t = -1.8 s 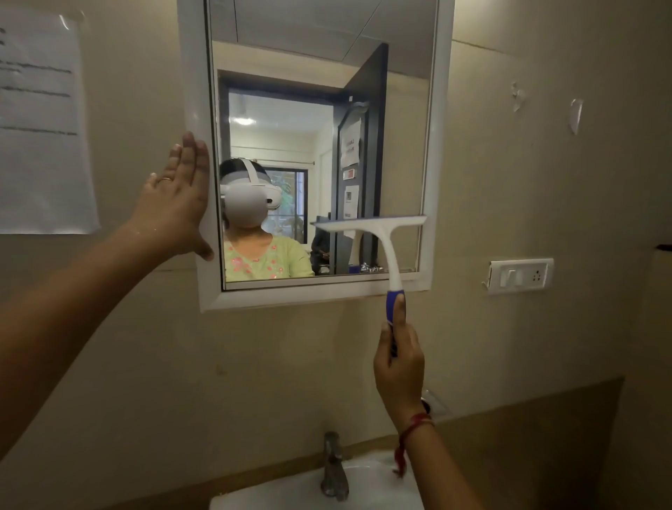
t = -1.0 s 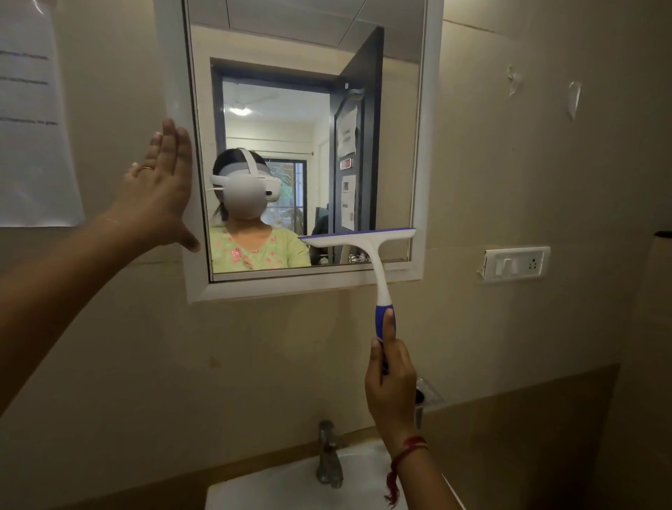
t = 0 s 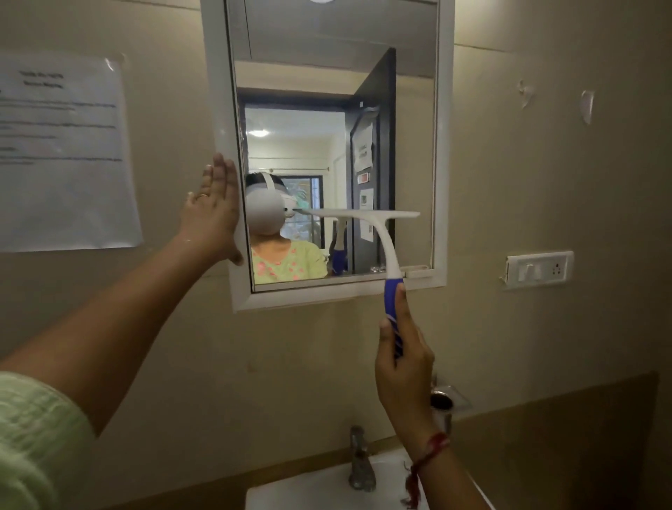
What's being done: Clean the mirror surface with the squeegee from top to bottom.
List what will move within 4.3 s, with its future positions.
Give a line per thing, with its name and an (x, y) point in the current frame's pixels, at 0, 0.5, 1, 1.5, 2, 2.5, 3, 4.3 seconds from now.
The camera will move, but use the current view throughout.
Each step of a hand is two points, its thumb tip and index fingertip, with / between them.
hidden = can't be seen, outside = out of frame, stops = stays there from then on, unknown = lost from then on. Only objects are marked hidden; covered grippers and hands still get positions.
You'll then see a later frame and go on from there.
white squeegee with blue handle: (392, 261) (326, 41) (310, 12) (307, 35) (308, 142) (319, 266) (323, 323) (370, 20)
right hand: (382, 324)/(402, 287) (319, 102)/(340, 57) (305, 75)/(328, 33) (301, 101)/(322, 55) (296, 202)/(319, 165) (304, 330)/(327, 291) (306, 401)/(327, 354) (361, 78)/(385, 37)

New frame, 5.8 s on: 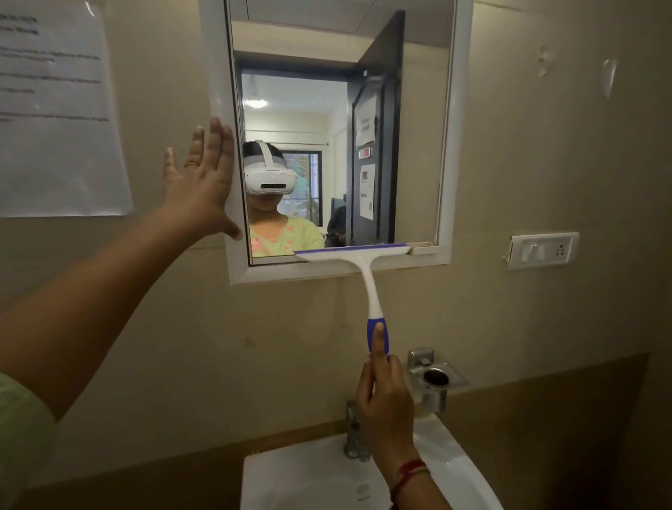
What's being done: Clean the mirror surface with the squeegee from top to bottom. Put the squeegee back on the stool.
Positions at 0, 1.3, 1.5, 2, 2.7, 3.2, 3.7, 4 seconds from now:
white squeegee with blue handle: (373, 301) outside (435, 6) (431, 137) (437, 272) (440, 292) (414, 296) (335, 376)
left hand: (246, 238)/(227, 124) (249, 239)/(223, 120) (250, 240)/(223, 121) (249, 238)/(225, 120) (244, 240)/(228, 128) (245, 239)/(226, 137) (250, 285)/(216, 224) (211, 417)/(163, 357)
right hand: (358, 369)/(378, 326) (423, 40)/outside (421, 70)/(448, 27) (419, 196)/(444, 157) (424, 329)/(447, 295) (431, 350)/(451, 315) (408, 357)/(426, 314) (338, 449)/(346, 403)

